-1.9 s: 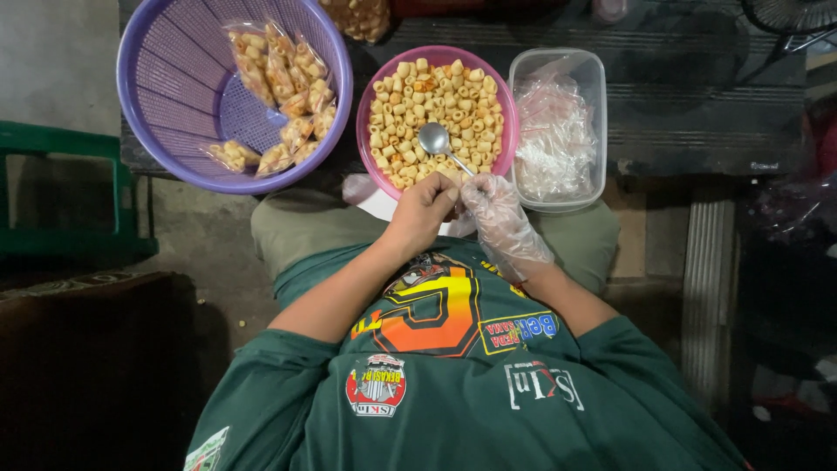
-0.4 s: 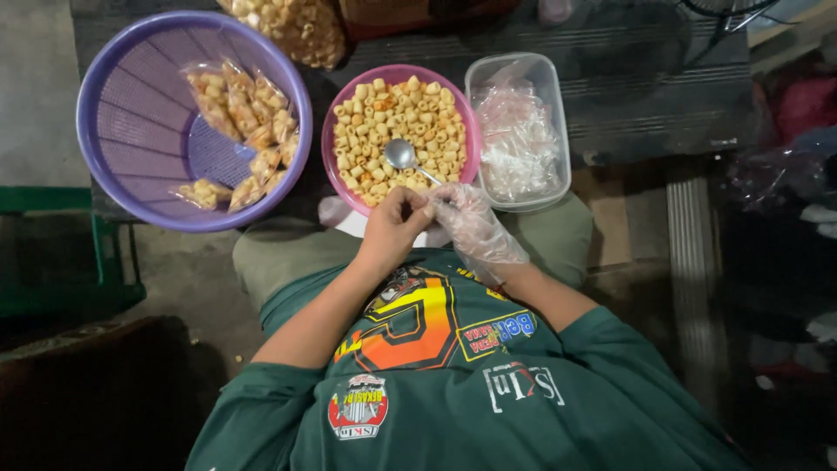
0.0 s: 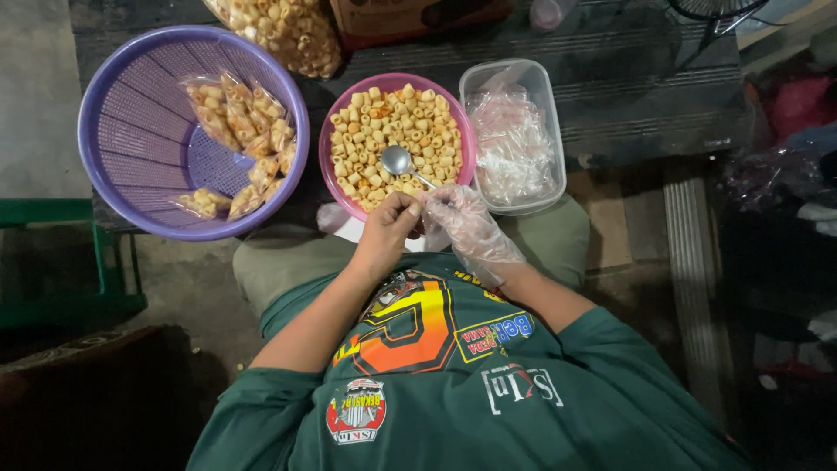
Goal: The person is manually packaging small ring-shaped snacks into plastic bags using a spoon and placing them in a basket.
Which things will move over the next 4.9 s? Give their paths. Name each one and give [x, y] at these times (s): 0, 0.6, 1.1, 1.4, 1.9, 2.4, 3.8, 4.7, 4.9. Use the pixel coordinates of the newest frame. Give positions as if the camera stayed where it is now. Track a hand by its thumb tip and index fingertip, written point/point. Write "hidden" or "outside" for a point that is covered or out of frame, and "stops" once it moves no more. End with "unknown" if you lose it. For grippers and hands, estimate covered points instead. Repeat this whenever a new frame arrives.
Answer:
left hand: [418, 206]/[422, 209] [424, 211]/[422, 212] [425, 209]/[423, 212] [428, 218]/[420, 211] [423, 213]/[421, 213] [431, 220]/[421, 211] [412, 211]/[412, 216] stops
right hand: [420, 204]/[417, 203] [424, 204]/[420, 204] [417, 208]/[414, 211] [420, 215]/[419, 214] [407, 216]/[411, 218] [430, 197]/[424, 213] [430, 203]/[429, 203] [435, 207]/[433, 197] [417, 215]/[420, 201]

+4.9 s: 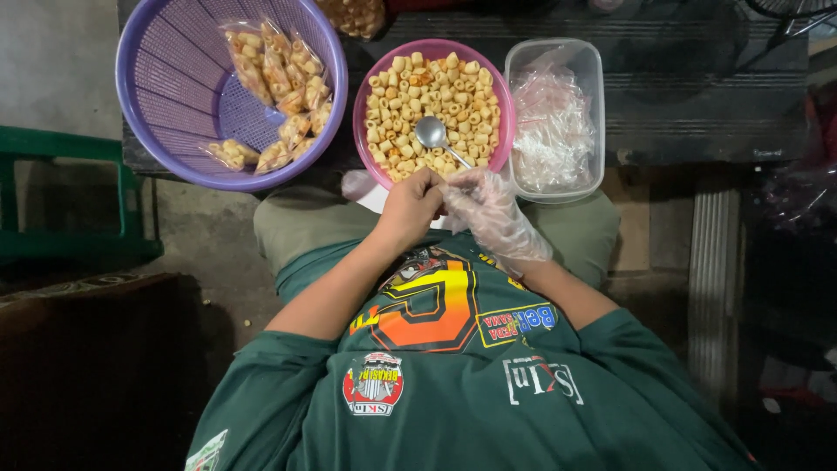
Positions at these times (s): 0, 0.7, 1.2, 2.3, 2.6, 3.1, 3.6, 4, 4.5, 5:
small clear plastic bag: [447, 205] [450, 208] [452, 197] [459, 207] [459, 208] [457, 206] [440, 178] [450, 205] [468, 179] [473, 197]
left hand: [440, 189]/[444, 193] [446, 194]/[448, 197] [447, 187]/[449, 191] [455, 209]/[456, 211] [452, 201]/[456, 202] [449, 199]/[451, 200] [415, 171]/[418, 176] [444, 191]/[441, 185] [464, 164]/[463, 161] [473, 174]/[474, 172]
right hand: [447, 189]/[451, 176] [452, 193]/[455, 172] [463, 175]/[466, 161] [458, 187]/[460, 189] [449, 189]/[450, 192] [449, 189]/[450, 191] [487, 158]/[477, 165] [451, 191]/[452, 180] [467, 144]/[462, 156] [476, 153]/[475, 177]

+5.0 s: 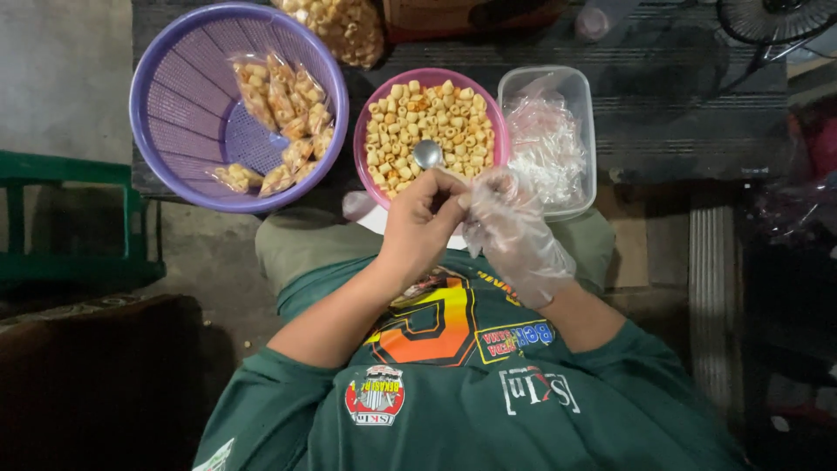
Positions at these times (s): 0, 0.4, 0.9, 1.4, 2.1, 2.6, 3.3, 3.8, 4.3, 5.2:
small clear plastic bag: [469, 217] [470, 210] [471, 208] [461, 201] [455, 199] [444, 207] [448, 205] [436, 206] [430, 201] [379, 177]
left hand: [469, 196]/[470, 194] [464, 197]/[465, 186] [470, 208]/[468, 201] [466, 210]/[461, 208] [442, 199]/[433, 203] [439, 204]/[434, 214] [446, 208]/[445, 196] [436, 200]/[439, 195] [438, 220]/[432, 194] [403, 175]/[382, 163]
right hand: [471, 175]/[471, 198] [469, 178]/[467, 193] [475, 182]/[476, 198] [468, 190]/[469, 209] [469, 198]/[469, 207] [467, 231]/[466, 202] [447, 204]/[441, 201] [422, 214]/[417, 209] [425, 210]/[422, 200] [479, 211]/[477, 195]

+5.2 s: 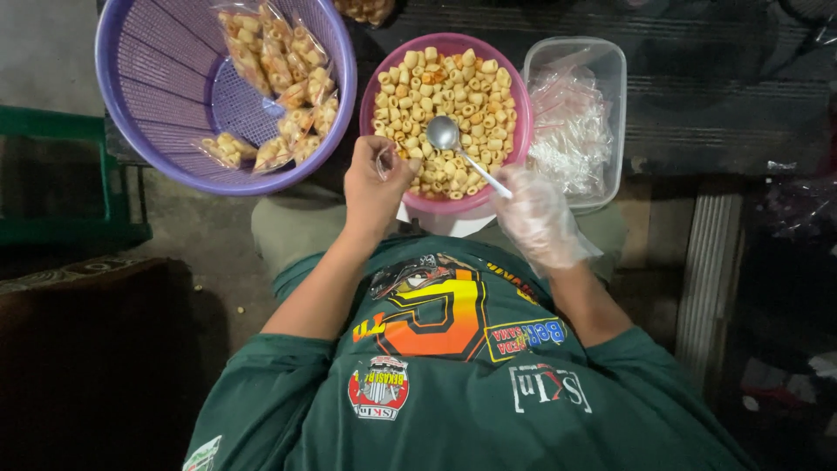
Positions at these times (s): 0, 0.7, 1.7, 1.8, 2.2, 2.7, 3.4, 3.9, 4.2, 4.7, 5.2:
metal spoon: [468, 160] [472, 149] [467, 146] [462, 149] [473, 156] [486, 158] [502, 153] [512, 140] [503, 141] [499, 146] [500, 150]
small clear plastic bag: [387, 162] [382, 166] [383, 168] [381, 169] [386, 169] [411, 161] [426, 152] [406, 144] [393, 155] [406, 160] [413, 158]
left hand: [414, 162]/[390, 146] [402, 166]/[383, 152] [398, 171]/[386, 154] [400, 173]/[385, 155] [401, 172]/[387, 153] [423, 166]/[405, 148] [432, 164]/[416, 139] [435, 148]/[412, 124] [419, 154]/[399, 133] [428, 164]/[409, 144] [433, 166]/[413, 147]
right hand: [492, 201]/[491, 184] [506, 164]/[499, 158] [508, 160]/[498, 153] [501, 158]/[494, 150] [524, 158]/[518, 150] [563, 160]/[555, 155] [561, 161]/[557, 157] [558, 154]/[547, 161] [528, 164]/[524, 172] [552, 153]/[554, 154] [580, 155]/[581, 143]

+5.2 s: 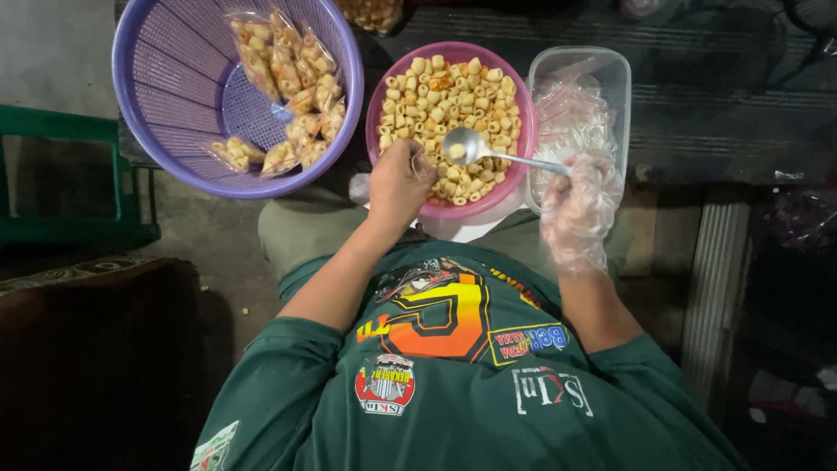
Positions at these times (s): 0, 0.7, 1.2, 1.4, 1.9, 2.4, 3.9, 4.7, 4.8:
metal spoon: [505, 157] [496, 173] [499, 155] [500, 153] [524, 154] [505, 154] [501, 164] stops
small clear plastic bag: [418, 164] [425, 159] [415, 162] [416, 160] [422, 153] [408, 160] [437, 154] stops
right hand: [583, 163]/[585, 151] [551, 192]/[558, 196] [534, 170]/[523, 169] [541, 160]/[539, 162] [572, 171]/[568, 165] [542, 170]/[529, 171] [557, 184]/[552, 177] [548, 184]/[540, 215] [552, 186]/[542, 214]

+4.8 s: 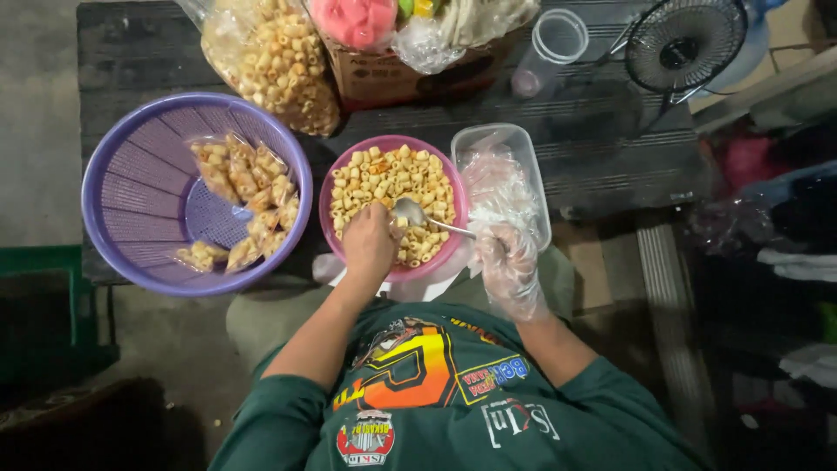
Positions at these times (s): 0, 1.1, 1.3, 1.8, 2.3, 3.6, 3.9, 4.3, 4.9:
metal spoon: [442, 224] [442, 222] [439, 225] [439, 214] [447, 219] [459, 215] [463, 218] [453, 216] [444, 228]
small clear plastic bag: [394, 225] [377, 228] [370, 231] [368, 232] [366, 231] [362, 222] [368, 225] [382, 227] [391, 224]
left hand: [393, 229]/[383, 221] [394, 226]/[378, 210] [391, 228]/[377, 212] [390, 227]/[373, 215] [388, 226]/[371, 216] [383, 225]/[364, 217] [390, 226]/[371, 215] [394, 230]/[379, 221] [406, 233]/[385, 216]
right hand: [481, 235]/[480, 259] [465, 227]/[458, 231] [456, 227]/[451, 224] [455, 223]/[444, 221] [470, 225]/[473, 218] [503, 218]/[499, 214] [497, 221]/[496, 214] [501, 218]/[502, 208] [476, 239]/[471, 255]

